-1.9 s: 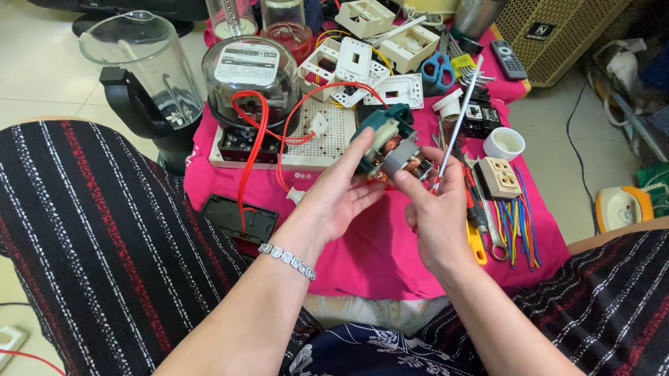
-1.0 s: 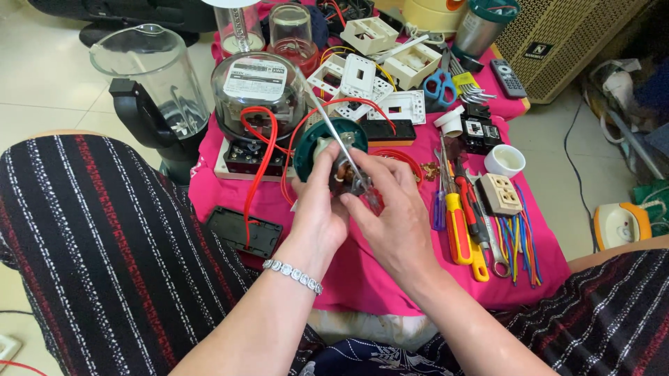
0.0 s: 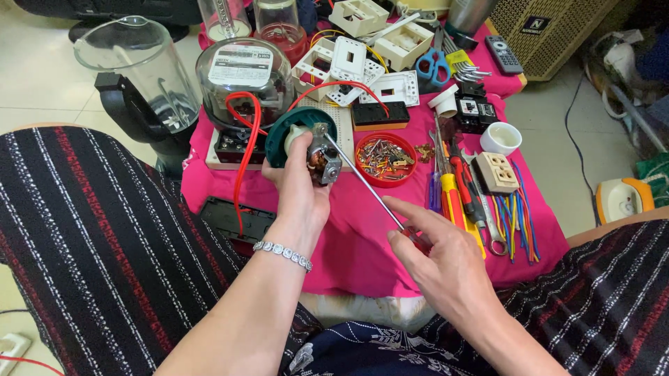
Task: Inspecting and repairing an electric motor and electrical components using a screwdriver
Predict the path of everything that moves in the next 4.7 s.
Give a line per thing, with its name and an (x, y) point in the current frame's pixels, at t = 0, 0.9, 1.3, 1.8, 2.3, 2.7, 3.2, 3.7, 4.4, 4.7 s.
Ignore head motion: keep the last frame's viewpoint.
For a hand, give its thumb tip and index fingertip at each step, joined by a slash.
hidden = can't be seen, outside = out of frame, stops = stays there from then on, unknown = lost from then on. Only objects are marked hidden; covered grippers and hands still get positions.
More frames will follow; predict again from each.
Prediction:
left hand: (305, 138)/(276, 148) (308, 136)/(271, 135) (308, 135)/(269, 131) (308, 135)/(269, 130) (307, 134)/(274, 133) (309, 133)/(275, 130) (308, 135)/(271, 131) (308, 135)/(271, 129) (297, 134)/(257, 128) (293, 135)/(250, 132)
right hand: (397, 241)/(388, 206) (393, 239)/(387, 204) (420, 216)/(388, 209) (423, 215)/(400, 229) (404, 233)/(397, 223) (419, 220)/(396, 219) (417, 215)/(393, 217) (413, 218)/(398, 220) (413, 218)/(381, 220) (389, 235)/(379, 225)

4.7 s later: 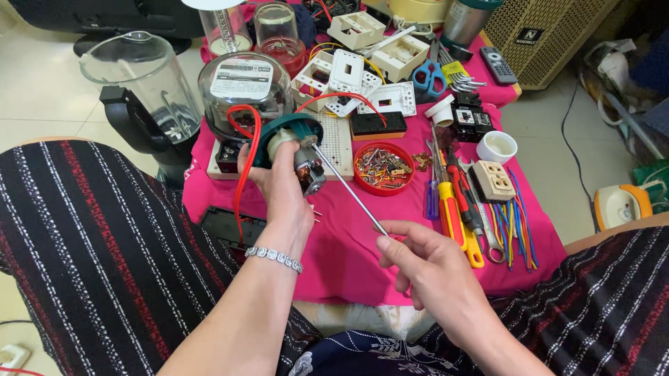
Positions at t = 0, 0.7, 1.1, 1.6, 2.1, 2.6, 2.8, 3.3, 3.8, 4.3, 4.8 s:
electric motor with green base: (295, 154) (295, 153) (296, 152) (294, 155) (294, 155) (293, 153) (293, 152) (297, 153) (299, 152) (298, 152) (334, 160)
long red-handled screwdriver: (376, 223) (374, 225) (377, 226) (372, 231) (371, 230) (368, 229) (369, 229) (369, 230) (373, 230) (366, 214) (375, 220)
left hand: (290, 146)/(249, 143) (292, 147)/(252, 141) (291, 146)/(250, 142) (289, 149)/(249, 146) (289, 148)/(247, 144) (287, 146)/(245, 144) (288, 147)/(246, 144) (292, 148)/(273, 154) (292, 145)/(275, 153) (283, 149)/(276, 154) (328, 150)/(310, 151)
right hand: (386, 244)/(377, 233) (394, 237)/(367, 230) (381, 249)/(373, 221) (373, 252)/(365, 222) (394, 236)/(365, 221) (373, 249)/(363, 219) (391, 238)/(362, 221) (393, 234)/(362, 219) (395, 234)/(362, 216) (380, 238)/(380, 258) (367, 179)/(358, 202)

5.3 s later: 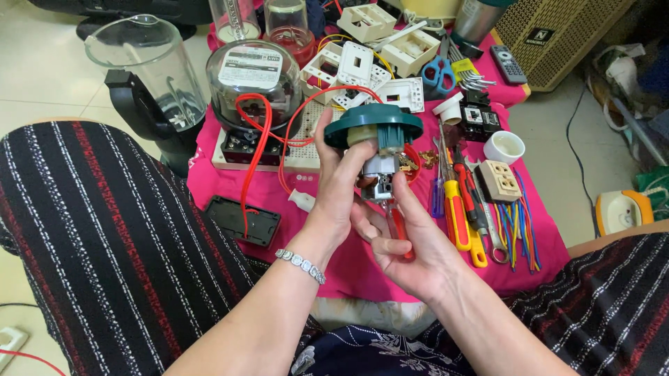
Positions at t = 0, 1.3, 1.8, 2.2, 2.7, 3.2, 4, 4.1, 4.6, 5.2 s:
electric motor with green base: (375, 146) (337, 144) (331, 141) (332, 140) (331, 139) (331, 139) (331, 138) (332, 139) (331, 134) (328, 136)
long red-handled screwdriver: (394, 216) (409, 182) (410, 201) (410, 201) (409, 200) (411, 200) (412, 198) (414, 198) (416, 200) (413, 204)
left hand: (378, 142)/(331, 107) (314, 121)/(325, 139) (320, 137)/(310, 139) (320, 135)/(312, 136) (318, 132)/(313, 128) (318, 131)/(314, 129) (323, 131)/(313, 132) (326, 133)/(313, 130) (322, 128)/(311, 120) (319, 126)/(305, 120)
right hand: (398, 171)/(380, 195) (407, 206)/(411, 180) (418, 232)/(415, 201) (419, 233)/(414, 202) (419, 233)/(415, 203) (420, 232)/(417, 201) (420, 232)/(415, 201) (425, 229)/(422, 200) (441, 216)/(411, 200) (440, 210)/(413, 204)

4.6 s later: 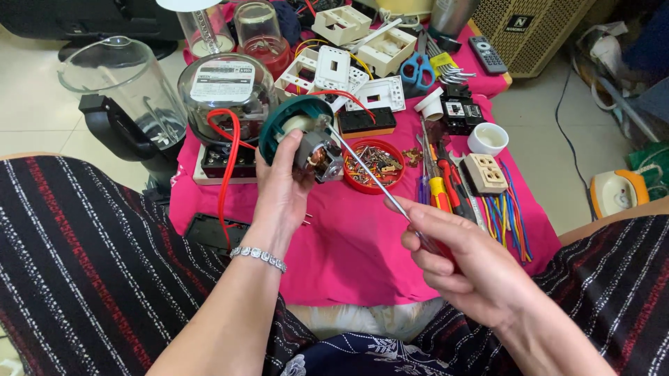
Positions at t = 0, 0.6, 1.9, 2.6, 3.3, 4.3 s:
electric motor with green base: (305, 141) (302, 144) (361, 160) (365, 171) (363, 179) (338, 214)
long red-handled screwdriver: (393, 202) (391, 205) (405, 161) stops
short red wire with white plug: (303, 96) (303, 96) (303, 96) (303, 96) (303, 96) (284, 101)
left hand: (293, 136)/(285, 128) (291, 135)/(279, 129) (335, 157)/(340, 175) (331, 171)/(327, 170) (341, 137)/(341, 133) (274, 147)/(274, 153)
right hand: (418, 216)/(389, 201) (417, 210)/(391, 205) (383, 157)/(364, 169) (380, 170)/(385, 155) (382, 168)/(373, 183) (356, 187)/(358, 202)

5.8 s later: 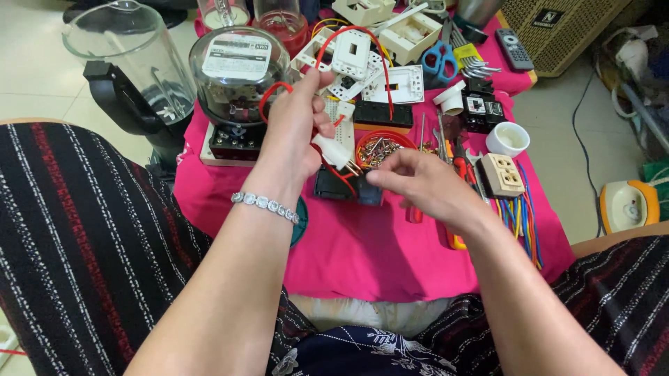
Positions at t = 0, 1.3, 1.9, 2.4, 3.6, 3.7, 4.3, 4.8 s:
white power strip with black back and red cord: (347, 187) (349, 208) (398, 188) (367, 130) (380, 146) (381, 142) (340, 113) (320, 104)
short red wire with white plug: (323, 50) (350, 98) (442, 58) (485, 55) (479, 43) (486, 43) (488, 51) (480, 54)
left hand: (312, 70)/(330, 77) (349, 96)/(349, 109) (412, 201)/(394, 158) (378, 144)/(350, 131) (372, 123)/(367, 155) (362, 118)/(364, 153) (296, 106)/(333, 126) (295, 97)/(314, 114)
right hand: (375, 178)/(380, 181) (342, 197)/(353, 199) (425, 123)/(412, 137) (477, 107)/(445, 112) (438, 115)/(415, 118) (443, 113)/(420, 116) (464, 112)/(437, 118) (468, 113)/(441, 119)

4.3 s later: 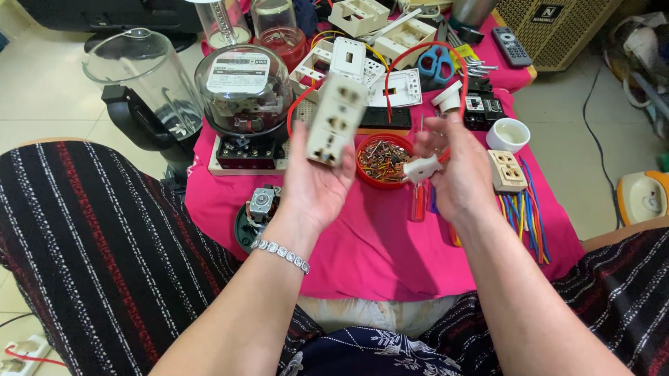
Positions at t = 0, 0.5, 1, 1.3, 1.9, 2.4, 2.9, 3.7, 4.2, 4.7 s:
white power strip with black back and red cord: (337, 120) (316, 112) (311, 129) (316, 127) (314, 125) (322, 125) (329, 130) (341, 127) (340, 126) (323, 128)
short red wire with white plug: (457, 53) (431, 60) (350, 58) (335, 60) (344, 76) (321, 51) (310, 51) stops
red bowl of screws and small parts: (386, 161) (386, 161) (386, 161) (386, 161) (386, 161) (386, 161) (386, 161) (383, 186) stops
left hand: (294, 115)/(331, 133) (291, 107)/(312, 122) (318, 130)/(302, 131) (318, 127)/(307, 132) (320, 123)/(305, 127) (329, 124)/(314, 127) (337, 130)/(320, 133) (340, 121)/(332, 131) (306, 113)/(338, 140) (291, 119)/(319, 144)
right hand: (457, 112)/(432, 119) (462, 113)/(437, 120) (413, 106)/(412, 96) (408, 103)/(407, 98) (407, 107)/(433, 81) (379, 114)/(397, 102) (351, 98)/(352, 89) (401, 163)/(396, 160) (420, 214)/(425, 185) (423, 199)/(427, 172)

